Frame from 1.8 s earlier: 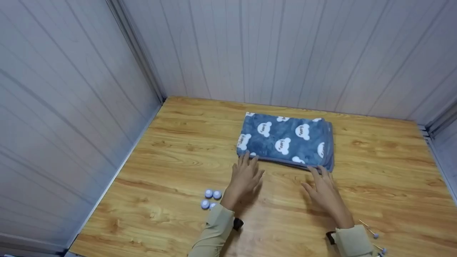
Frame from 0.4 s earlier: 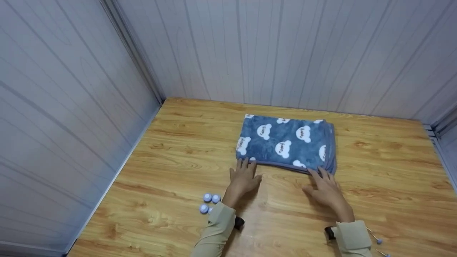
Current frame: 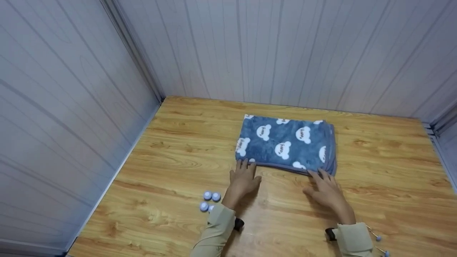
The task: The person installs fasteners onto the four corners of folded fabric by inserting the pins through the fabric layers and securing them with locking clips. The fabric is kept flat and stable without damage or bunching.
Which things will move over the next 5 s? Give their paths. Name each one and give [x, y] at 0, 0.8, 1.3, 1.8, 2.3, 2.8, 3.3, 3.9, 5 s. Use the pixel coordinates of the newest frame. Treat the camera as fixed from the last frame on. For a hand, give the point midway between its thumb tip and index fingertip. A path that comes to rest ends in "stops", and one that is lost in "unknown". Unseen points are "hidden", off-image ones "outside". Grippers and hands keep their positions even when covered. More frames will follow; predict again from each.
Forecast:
folded blue bear-print fabric: [286, 143] [286, 148] [286, 150] [286, 154] stops
left hand: [255, 167] [253, 176] [253, 179] [251, 186] [249, 191] [250, 192] [250, 190] [251, 189] [286, 186]
right hand: [303, 176] [304, 181] [304, 184] [305, 191] [305, 189] [305, 190] [305, 190] [306, 191] [333, 185]

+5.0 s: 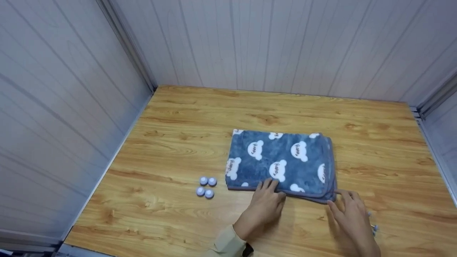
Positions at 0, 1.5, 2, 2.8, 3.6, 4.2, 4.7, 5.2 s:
thin metal fastener pin: hidden hidden [355, 208] [355, 206] [350, 201] [342, 191] [332, 185] [321, 176]
left hand: [281, 197] [302, 198] [311, 202] [316, 197] [312, 184] [307, 176] [304, 173] [301, 170]
right hand: [329, 195] [353, 208] [354, 210] [352, 204] [348, 198] [338, 189] [329, 184] [322, 175]

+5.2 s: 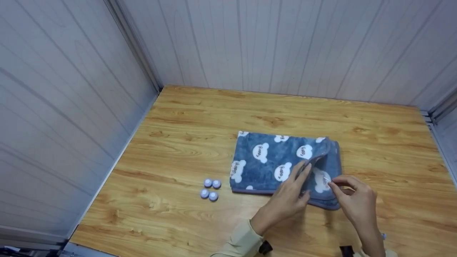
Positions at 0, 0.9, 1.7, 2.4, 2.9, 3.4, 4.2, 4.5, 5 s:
thin metal fastener pin: [328, 181] [318, 170] hidden hidden hidden hidden hidden hidden hidden
left hand: [308, 176] [309, 174] [311, 177] [314, 183] [308, 185] [292, 185] [272, 188] [265, 188] [253, 188]
right hand: [328, 181] [317, 170] [317, 163] [316, 166] [316, 168] stops

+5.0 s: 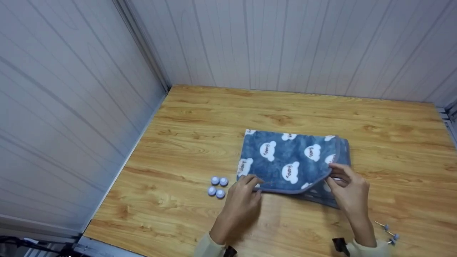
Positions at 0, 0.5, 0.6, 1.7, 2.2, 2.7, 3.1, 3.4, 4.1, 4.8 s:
round white locking cap: [221, 193] [221, 193] hidden hidden hidden hidden [227, 194] [229, 193] [232, 190] [239, 188]
left hand: [259, 185] [249, 186] [246, 186] [227, 187] [226, 190] [226, 191] [228, 191] [229, 193] [232, 186] [241, 187]

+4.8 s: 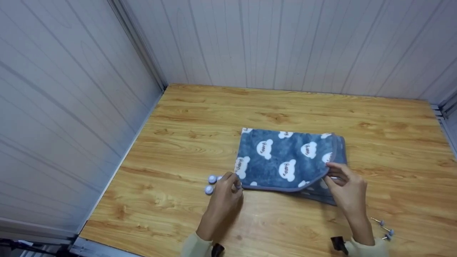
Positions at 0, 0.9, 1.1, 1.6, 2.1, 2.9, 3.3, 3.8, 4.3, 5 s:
round white locking cap: [236, 186] [243, 183] [244, 183] [248, 181] [255, 178] [270, 174] [274, 173] [279, 171] [285, 170] [291, 170]
left hand: [238, 185] [244, 182] [246, 181] [250, 179] [256, 178] [270, 174] [275, 172] [280, 171] [285, 169] [292, 169]

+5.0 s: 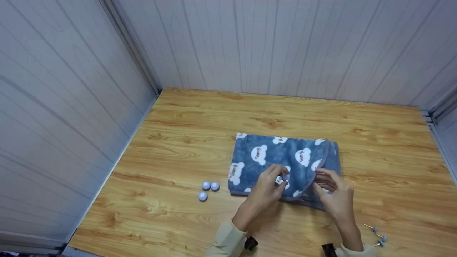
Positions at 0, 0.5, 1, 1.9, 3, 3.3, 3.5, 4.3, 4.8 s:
round white locking cap: [285, 177] [292, 178] [295, 179] [297, 181] [302, 181] hidden hidden hidden hidden
left hand: [285, 176] [292, 177] [296, 178] [298, 179] [303, 184] [303, 182] [303, 181] [275, 154] [260, 145]
right hand: [311, 176] [310, 176] [309, 176] [309, 177] [309, 177] [319, 175] [324, 171] [305, 149] [295, 147]

